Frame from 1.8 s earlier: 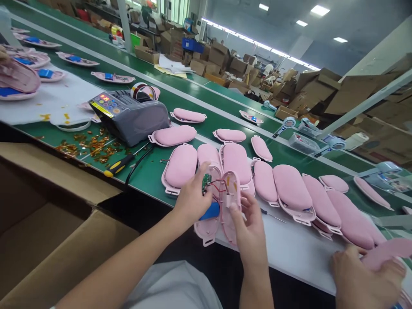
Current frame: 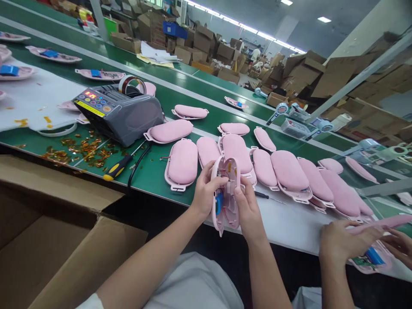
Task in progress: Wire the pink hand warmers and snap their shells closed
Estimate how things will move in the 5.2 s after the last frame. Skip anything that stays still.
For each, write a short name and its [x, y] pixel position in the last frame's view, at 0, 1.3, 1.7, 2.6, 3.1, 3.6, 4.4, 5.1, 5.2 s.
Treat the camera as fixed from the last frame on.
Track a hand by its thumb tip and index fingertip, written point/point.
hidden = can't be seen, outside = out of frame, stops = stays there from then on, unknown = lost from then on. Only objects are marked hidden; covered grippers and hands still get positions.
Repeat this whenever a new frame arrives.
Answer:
pink hand warmer: [226, 194] [212, 183] [215, 207] [225, 201] [229, 199] [229, 203] [238, 116] [249, 120] [253, 121]
pink hand warmer: [191, 112] [191, 112] [191, 112] [191, 112] [191, 112] [191, 112] [214, 112] [258, 125] [229, 172]
left hand: [227, 177]/[226, 166] [231, 209]/[222, 157] unknown

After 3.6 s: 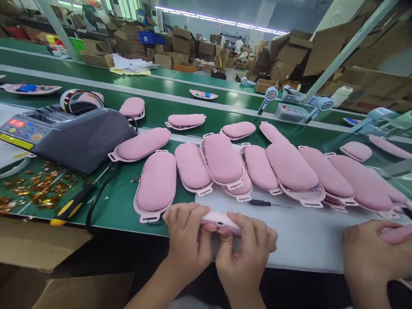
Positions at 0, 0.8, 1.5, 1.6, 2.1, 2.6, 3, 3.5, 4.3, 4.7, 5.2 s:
pink hand warmer: [219, 223] [219, 115] [235, 119] [241, 120] stops
pink hand warmer: [185, 121] [189, 118] [221, 131] [199, 194] [200, 225] [197, 220] [200, 220] [199, 216] [204, 222] [203, 225] [205, 226]
left hand: [204, 220]/[208, 212] [196, 104]/[191, 99] [197, 53]/[196, 78] [184, 155]/[218, 159] [181, 194]/[204, 198] [177, 184]/[202, 193] [180, 185]/[204, 192] [175, 181]/[207, 192] [178, 185]/[210, 187] [175, 187]/[213, 202] [184, 191]/[213, 199]
right hand: [227, 225]/[227, 216] [217, 97]/[219, 100] [249, 77]/[236, 86] [232, 170]/[229, 153] [234, 228]/[234, 205] [230, 223]/[210, 206] [220, 232]/[201, 217] [220, 236]/[205, 241] [261, 205]/[256, 213] [248, 223]/[231, 223] [203, 202]/[202, 211]

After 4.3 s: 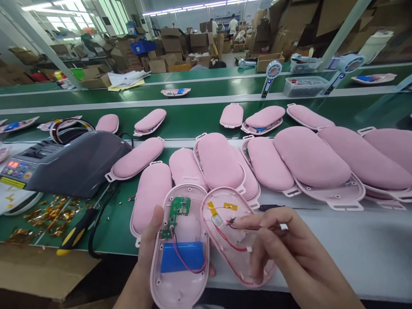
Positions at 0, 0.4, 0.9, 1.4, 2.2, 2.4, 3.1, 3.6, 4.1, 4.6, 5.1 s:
pink hand warmer: [206, 240] [205, 244] [196, 255] [190, 266] [201, 272] [198, 264] [196, 264] [200, 276] [208, 284] [211, 284] [211, 255]
left hand: [166, 206]/[205, 201] [165, 208]/[210, 220] [171, 214]/[209, 216] [157, 238]/[194, 202] [165, 258]/[193, 203] [162, 228]/[194, 197] [169, 222]/[202, 222] [171, 235]/[195, 200] [175, 254]/[197, 204] [176, 262]/[201, 203] unknown
right hand: [264, 227]/[260, 236] [255, 245]/[232, 246] [193, 225]/[193, 236] [194, 231]/[193, 248] [198, 230]/[201, 250] [194, 231]/[189, 225] [187, 233]/[198, 221] [199, 229]/[195, 232] [207, 241]/[209, 258] [207, 235]/[215, 260] [255, 254]/[268, 222]

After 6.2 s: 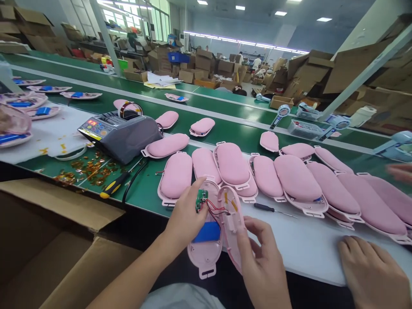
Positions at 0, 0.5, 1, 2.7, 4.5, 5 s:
pink hand warmer: [218, 227] [220, 230] [219, 228] [214, 226] [169, 275] [176, 290]
left hand: [203, 202]/[206, 178] [202, 203]/[208, 178] [202, 204]/[210, 179] [211, 204]/[206, 177] outside/[202, 221] [193, 232]/[236, 219]
right hand: [239, 231]/[241, 222] [262, 228]/[255, 208] [232, 226]/[236, 201] [228, 207]/[222, 192] [211, 210]/[188, 238] [212, 206]/[199, 245]

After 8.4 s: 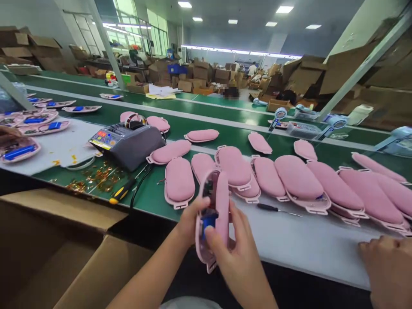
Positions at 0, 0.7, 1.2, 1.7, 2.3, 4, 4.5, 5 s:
pink hand warmer: [213, 216] [211, 216] [216, 220] [216, 218] [216, 217] hidden [223, 221] [224, 218]
small black screwdriver: [274, 209] [274, 209] [274, 209] [274, 209] [274, 209] [271, 211] [263, 212] [250, 212]
left hand: [208, 197]/[224, 184] [181, 190]/[206, 190] [189, 190]/[218, 192] [189, 195]/[211, 193] [194, 187]/[226, 192] unknown

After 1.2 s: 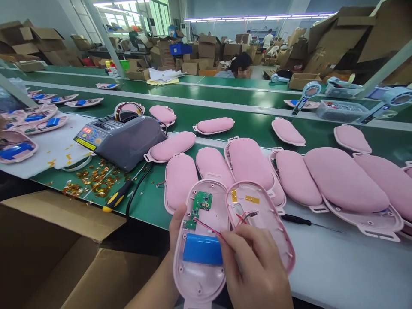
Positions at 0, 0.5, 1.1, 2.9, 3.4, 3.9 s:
pink hand warmer: [227, 239] [228, 234] [231, 232] hidden [240, 230] [240, 228]
small black screwdriver: [305, 222] [305, 222] [305, 222] [300, 223] [292, 229] [278, 241]
left hand: [189, 203]/[229, 203] [190, 209]/[220, 204] [195, 199]/[240, 207] unknown
right hand: [226, 239]/[221, 237] [260, 242]/[257, 231] [276, 248]/[245, 223] [294, 225]/[293, 214] unknown

